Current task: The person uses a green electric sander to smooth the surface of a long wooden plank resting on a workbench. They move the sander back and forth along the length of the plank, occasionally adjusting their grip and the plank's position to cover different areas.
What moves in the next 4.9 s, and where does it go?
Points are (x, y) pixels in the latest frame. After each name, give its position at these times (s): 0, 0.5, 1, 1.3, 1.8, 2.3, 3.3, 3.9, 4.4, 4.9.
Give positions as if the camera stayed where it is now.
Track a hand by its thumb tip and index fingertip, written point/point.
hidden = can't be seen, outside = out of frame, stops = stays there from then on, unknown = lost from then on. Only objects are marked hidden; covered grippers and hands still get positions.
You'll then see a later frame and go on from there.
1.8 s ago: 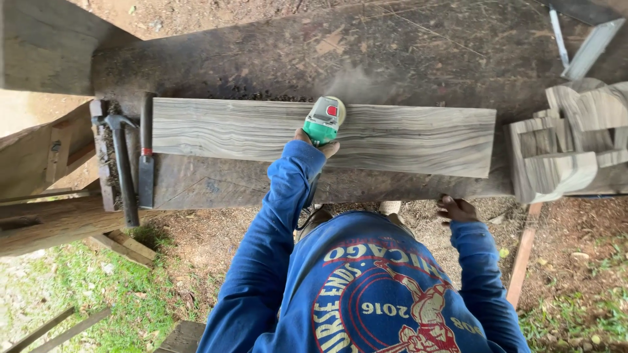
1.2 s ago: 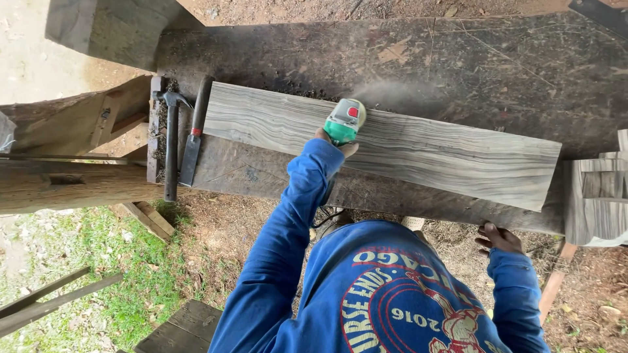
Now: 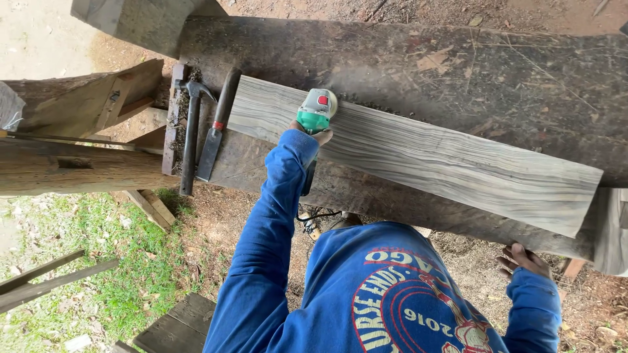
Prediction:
green electric sander: (314, 118) (289, 113) (271, 111) (257, 109) (251, 106) (279, 115) (328, 136) (363, 147) (391, 156) (403, 161)
left hand: (332, 133)/(317, 121) (309, 126)/(297, 119) (289, 124)/(275, 115) (277, 121)/(266, 114) (271, 118)/(260, 106) (295, 131)/(287, 118) (343, 153)/(334, 138) (376, 169)/(367, 148) (400, 179)/(385, 157) (413, 184)/(397, 157)
right hand: (515, 246)/(511, 246) (521, 248)/(520, 249) (530, 249)/(526, 251) (535, 251)/(529, 252) (541, 255)/(536, 254) (525, 253)/(521, 254) (503, 249)/(500, 250) (494, 250)/(495, 248) (496, 252)/(494, 251) (479, 246)/(477, 244)

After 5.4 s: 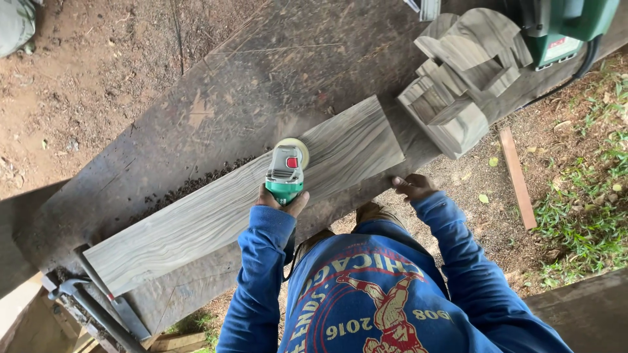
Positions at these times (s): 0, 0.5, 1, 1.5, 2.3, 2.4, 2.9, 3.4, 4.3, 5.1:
green electric sander: (285, 181) (314, 169) (345, 152) (365, 162) (133, 302) (123, 305) (129, 293) (145, 282) (180, 267) (208, 254)
left hand: (306, 197)/(281, 181) (335, 187)/(308, 170) (365, 173)/(337, 155) (375, 188)/(346, 169) (155, 296)/(145, 295) (146, 300)/(136, 300) (149, 291)/(140, 288) (164, 284)/(152, 280) (198, 273)/(184, 270) (228, 262)/(209, 260)
right hand: (395, 181)/(400, 185) (388, 187)/(399, 195) (388, 191)/(397, 196) (402, 183)/(403, 182) (412, 172)/(414, 176) (400, 179)/(402, 185) (400, 180)/(398, 192) (402, 182)/(399, 194) (395, 182)/(396, 193) (385, 189)/(395, 186)

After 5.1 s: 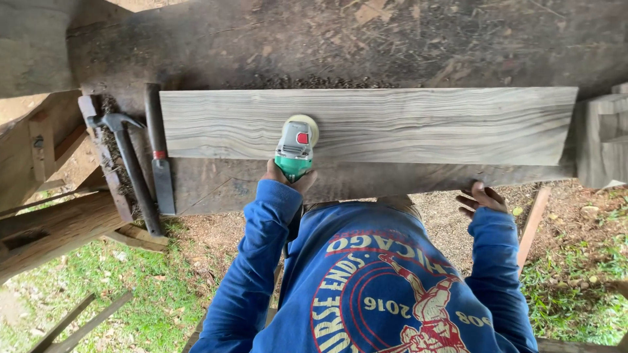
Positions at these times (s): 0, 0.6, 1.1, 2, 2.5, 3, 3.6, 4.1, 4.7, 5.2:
green electric sander: (294, 158) (331, 157) (357, 155) (387, 156) (199, 172) (179, 164) (202, 159) (220, 161) (238, 162) (255, 160)
left hand: (315, 175)/(288, 164) (348, 176)/(322, 163) (374, 178)/(347, 162) (395, 184)/(365, 159) (224, 179)/(211, 176) (203, 172)/(189, 169) (225, 170)/(206, 161) (241, 175)/(222, 170) (262, 175)/(244, 159) (279, 176)/(259, 155)
right hand: (477, 183)/(478, 185) (474, 181)/(470, 184) (467, 180)/(462, 184) (468, 178)/(466, 179) (491, 180)/(489, 181) (494, 179)/(489, 183) (492, 182)/(488, 185) (483, 185)/(483, 188) (480, 188)/(481, 189) (469, 187)/(468, 186)

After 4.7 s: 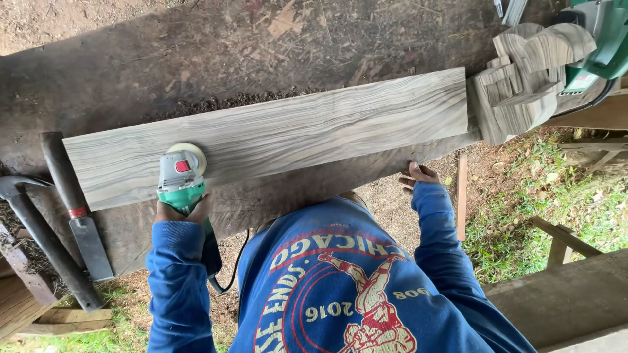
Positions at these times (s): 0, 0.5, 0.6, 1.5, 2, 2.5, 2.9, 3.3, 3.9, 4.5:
green electric sander: (182, 189) (200, 183) (207, 181) (254, 166) (276, 162) (298, 154) (330, 163) (210, 220) (132, 280) (162, 255)
long gray-grained wooden plank: (285, 134) (285, 134) (285, 134) (285, 134) (285, 134) (285, 134) (285, 134) (267, 141) (268, 174) (265, 190)
left hand: (211, 196)/(187, 185) (230, 193)/(203, 176) (237, 192)/(211, 174) (278, 183)/(251, 165) (296, 180)/(267, 165) (317, 174)/(286, 159) (337, 189)/(309, 161) (237, 237)/(211, 220) (165, 276)/(151, 272) (189, 259)/(174, 252)
right hand: (414, 163)/(415, 165) (405, 164)/(405, 165) (404, 164)/(404, 165) (397, 165)/(394, 167) (391, 163)/(391, 166) (388, 164)/(388, 168) (402, 173)/(407, 174) (334, 131)/(350, 100) (351, 161)/(361, 145) (448, 177)/(443, 183)

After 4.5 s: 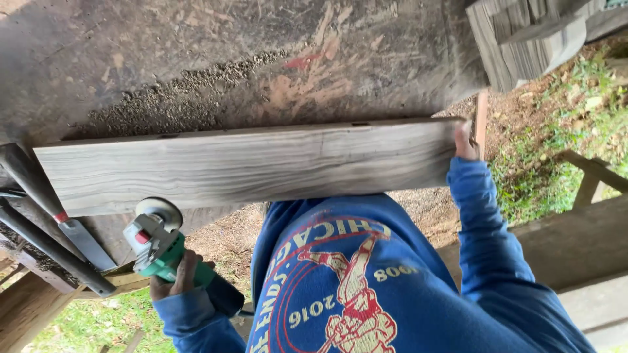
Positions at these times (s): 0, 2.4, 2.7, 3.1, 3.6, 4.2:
green electric sander: (162, 252) (84, 224) (94, 217) (121, 208) (151, 194) (168, 188)
long gray-grained wooden plank: (265, 166) (294, 90) (283, 92) (277, 97) (274, 98) (268, 97)
left hand: (188, 253)/(174, 247) (114, 224)/(95, 220) (127, 222)/(107, 216) (151, 214)/(133, 210) (179, 203)/(159, 201) (196, 197)/(175, 191)
right hand: (462, 124)/(459, 130) (493, 66)/(467, 75) (473, 82)/(454, 85) (474, 80)/(447, 92) (467, 72)/(449, 87) (459, 70)/(448, 83)

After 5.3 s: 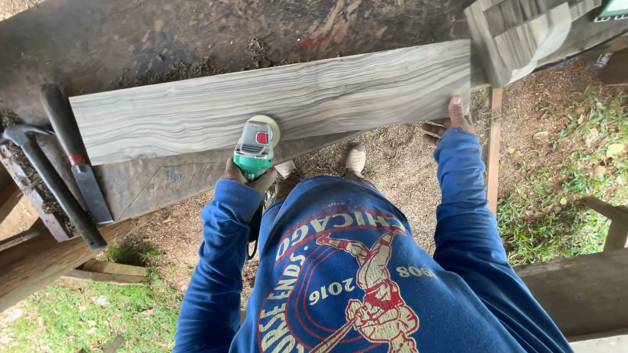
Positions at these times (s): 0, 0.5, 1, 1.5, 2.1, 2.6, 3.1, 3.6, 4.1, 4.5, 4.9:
green electric sander: (253, 157) (283, 150) (306, 144) (330, 138) (368, 133) (404, 122) (414, 109) (224, 179) (91, 218) (79, 205) (92, 199)
long gray-grained wooden plank: (285, 103) (290, 104) (293, 103) (293, 103) (293, 103) (293, 103) (293, 103) (269, 123) (241, 126) (235, 130) (241, 132)
left hand: (275, 175)/(251, 160) (302, 169)/(279, 153) (323, 166)/(299, 143) (343, 163)/(321, 138) (379, 158)/(357, 133) (411, 150)/(386, 118) (418, 143)/(388, 111) (248, 193)/(225, 179) (117, 220)/(108, 220) (104, 210)/(95, 212) (118, 207)/(103, 207)
right hand: (459, 101)/(455, 103) (448, 101)/(444, 100) (451, 124)/(433, 122) (421, 198)/(418, 202) (427, 196)/(424, 200) (430, 199)/(425, 203) (444, 188)/(441, 190) (434, 142)/(460, 123) (283, 133)/(302, 83) (286, 128)/(310, 81) (297, 131)/(322, 88)

